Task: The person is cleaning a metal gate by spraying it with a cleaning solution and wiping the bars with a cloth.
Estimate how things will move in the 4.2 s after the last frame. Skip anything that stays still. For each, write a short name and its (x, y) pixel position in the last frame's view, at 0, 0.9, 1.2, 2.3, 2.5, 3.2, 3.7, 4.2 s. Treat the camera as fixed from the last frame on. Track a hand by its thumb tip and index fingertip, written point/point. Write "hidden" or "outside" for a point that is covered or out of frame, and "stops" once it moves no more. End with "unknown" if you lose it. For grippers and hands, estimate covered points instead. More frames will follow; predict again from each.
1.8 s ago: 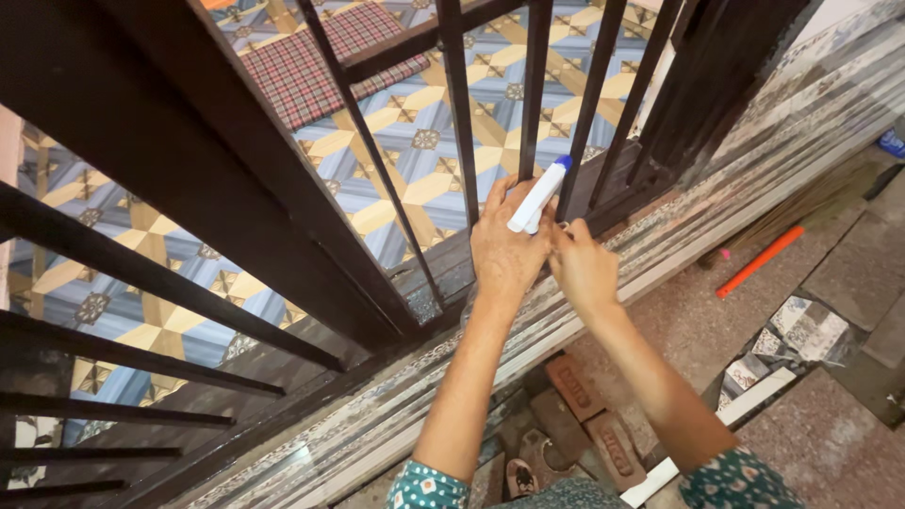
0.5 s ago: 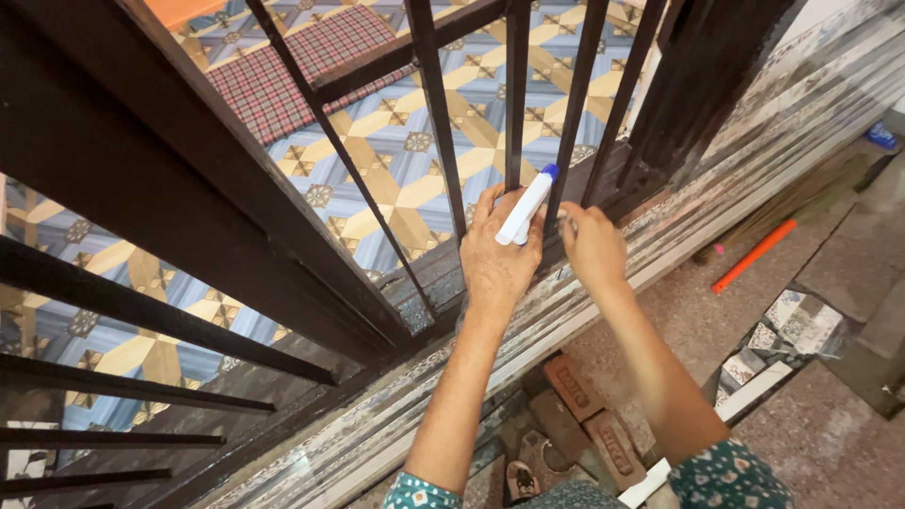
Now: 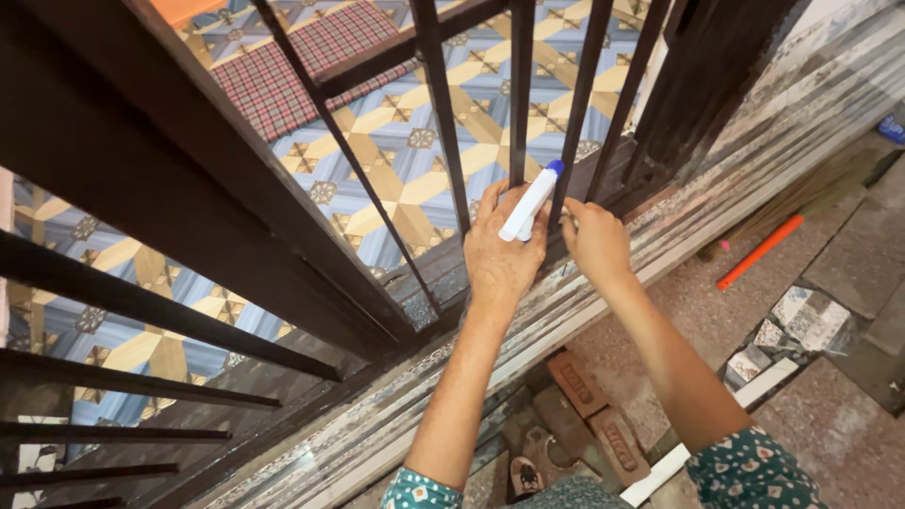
small crumpled cream cloth: (566, 211) (607, 232) (619, 187) (617, 201) (614, 187) (632, 177) (609, 181) (604, 201)
right hand: (562, 216)/(563, 203) (601, 227)/(593, 213) (616, 187)/(619, 171) (618, 200)/(613, 189) (619, 188)/(617, 178) (628, 196)/(630, 174) (597, 193)/(604, 177) (596, 211)/(606, 192)

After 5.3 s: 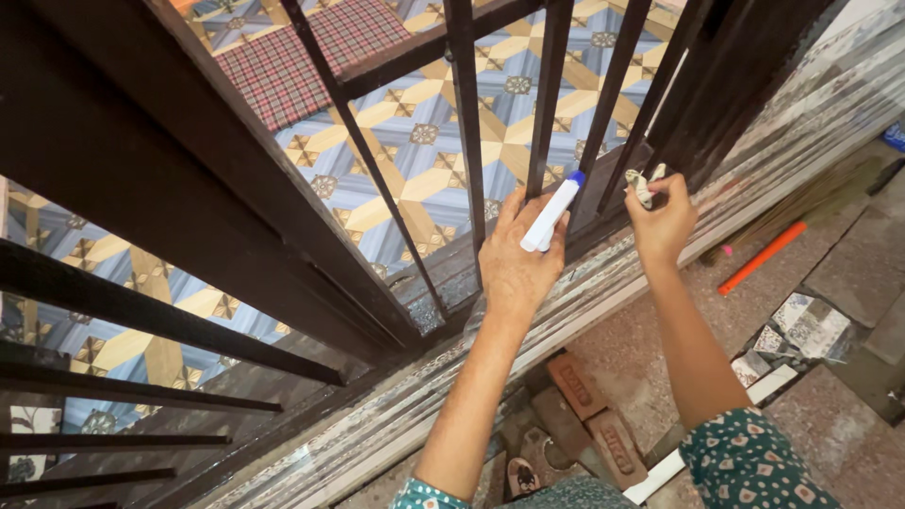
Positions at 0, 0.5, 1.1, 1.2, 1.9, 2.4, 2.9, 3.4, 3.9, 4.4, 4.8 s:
clear spray bottle with white head and blue nozzle: (544, 226) (544, 227) (542, 231) (542, 232) (541, 230) (542, 232) (541, 229) (547, 233) (547, 232) (548, 240) (502, 306)
small crumpled cream cloth: (645, 187) (667, 138) (680, 175) (668, 175) (649, 176) (684, 191) (690, 137) (740, 153) (682, 181) (641, 211) (577, 254)
left hand: (561, 218)/(555, 194) (561, 221)/(555, 196) (560, 223)/(553, 201) (561, 225)/(551, 202) (558, 224)/(550, 202) (559, 224)/(553, 203) (559, 220)/(552, 199) (567, 223)/(559, 203) (564, 223)/(556, 199) (569, 229)/(564, 211) (531, 280)/(519, 265)
right hand: (631, 184)/(653, 187) (657, 134)/(687, 139) (682, 184)/(682, 166) (674, 183)/(666, 166) (667, 186)/(654, 167) (687, 195)/(680, 174) (682, 149)/(687, 132) (746, 159)/(753, 153) (675, 188)/(684, 175) (627, 211)/(638, 205) (570, 253)/(570, 239)

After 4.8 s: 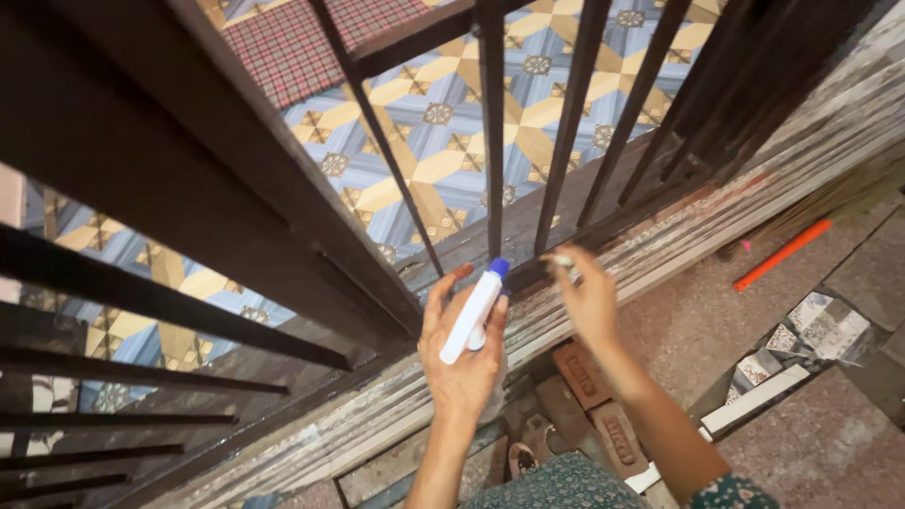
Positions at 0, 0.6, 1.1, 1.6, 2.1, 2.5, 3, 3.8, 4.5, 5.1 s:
clear spray bottle with white head and blue nozzle: (470, 328) (469, 298) (458, 293) (465, 298) (471, 296) (486, 293) (559, 264) (420, 406) (515, 445) (518, 423)
small crumpled cream cloth: (564, 264) (508, 302) (644, 224) (642, 245) (506, 313) (520, 324) (634, 253) (546, 289) hidden hidden
left hand: (501, 302)/(490, 284) (504, 278)/(488, 259) (487, 279)/(476, 254) (488, 285)/(481, 260) (493, 282)/(483, 255) (506, 282)/(499, 250) (570, 261)/(571, 225) (447, 371)/(430, 353) (537, 409)/(507, 386) (556, 415)/(525, 364)
right hand: (557, 263)/(557, 249) (506, 299)/(505, 291) (644, 221)/(647, 210) (626, 249)/(641, 235) (493, 327)/(497, 317) (514, 328)/(512, 319) (623, 256)/(636, 245) (533, 300)/(541, 283) (510, 400)/(494, 397) (515, 406)/(501, 427)

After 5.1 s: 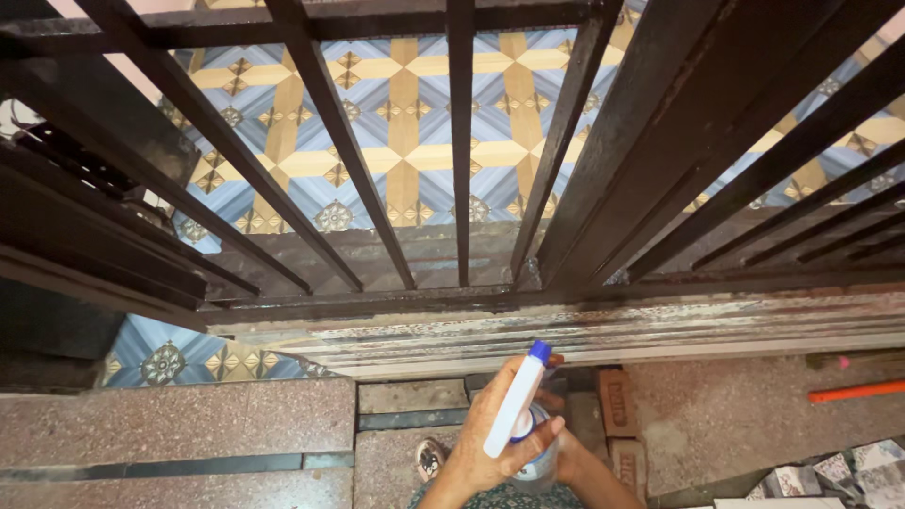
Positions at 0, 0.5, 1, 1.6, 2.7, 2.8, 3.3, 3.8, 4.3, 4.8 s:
clear spray bottle with white head and blue nozzle: (518, 414) (497, 379) (482, 372) (431, 398) (368, 290) (376, 285) (353, 277) (371, 284) (356, 282) (373, 284)
small crumpled cream cloth: hidden (529, 389) (583, 307) (567, 329) (438, 270) (439, 271) (446, 274) (453, 279) (449, 281) (470, 262)
left hand: (558, 426)/(549, 365) (523, 373)/(513, 334) (500, 368)/(492, 346) (453, 387)/(438, 361) (391, 307)/(398, 248) (392, 306)/(400, 248) (372, 299)/(391, 246) (389, 293)/(388, 239) (380, 279)/(378, 236) (398, 280)/(395, 240)
right hand: (525, 402)/(503, 413) (529, 388)/(516, 385) (584, 321)/(593, 300) (568, 343)/(575, 320) (447, 311)/(432, 274) (420, 301)/(417, 269) (411, 302)/(407, 273) (461, 289)/(458, 258) (448, 287)/(455, 261) (467, 274)/(480, 254)

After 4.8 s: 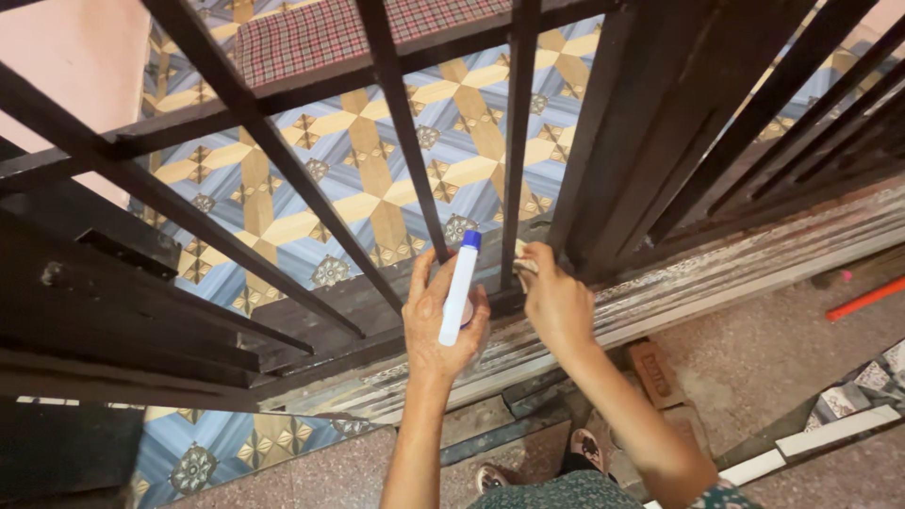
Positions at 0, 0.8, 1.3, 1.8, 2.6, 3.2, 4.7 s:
clear spray bottle with white head and blue nozzle: (457, 304) (487, 281) (496, 280) (491, 284) (474, 285) (468, 288) (466, 296)
small crumpled cream cloth: (525, 260) (566, 150) (547, 243) (559, 169) (536, 250) (574, 190) (622, 173)
left hand: (477, 293)/(465, 256) (506, 271)/(490, 237) (513, 270)/(494, 234) (509, 276)/(491, 237) (496, 288)/(485, 244) (489, 293)/(476, 248) (488, 281)/(479, 246)
right hand: (524, 272)/(532, 250) (556, 171)/(577, 150) (536, 260)/(542, 243) (541, 182)/(558, 162) (508, 269)/(511, 246) (580, 183)/(592, 167) (635, 193)/(648, 153)

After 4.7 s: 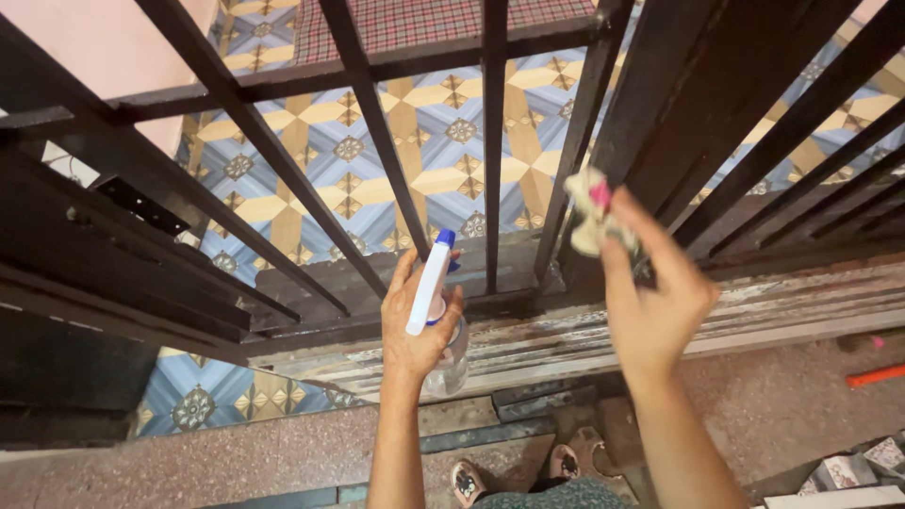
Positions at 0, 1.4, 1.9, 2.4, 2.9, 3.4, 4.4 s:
small crumpled cream cloth: (597, 213) (554, 295) (543, 184) (523, 262) (521, 221) (522, 262) hidden
right hand: (607, 236)/(624, 199) (552, 303)/(557, 274) (548, 225)/(529, 189) (525, 294)/(520, 271) (536, 251)/(520, 223) (530, 290)/(521, 263) (523, 284)/(526, 274)

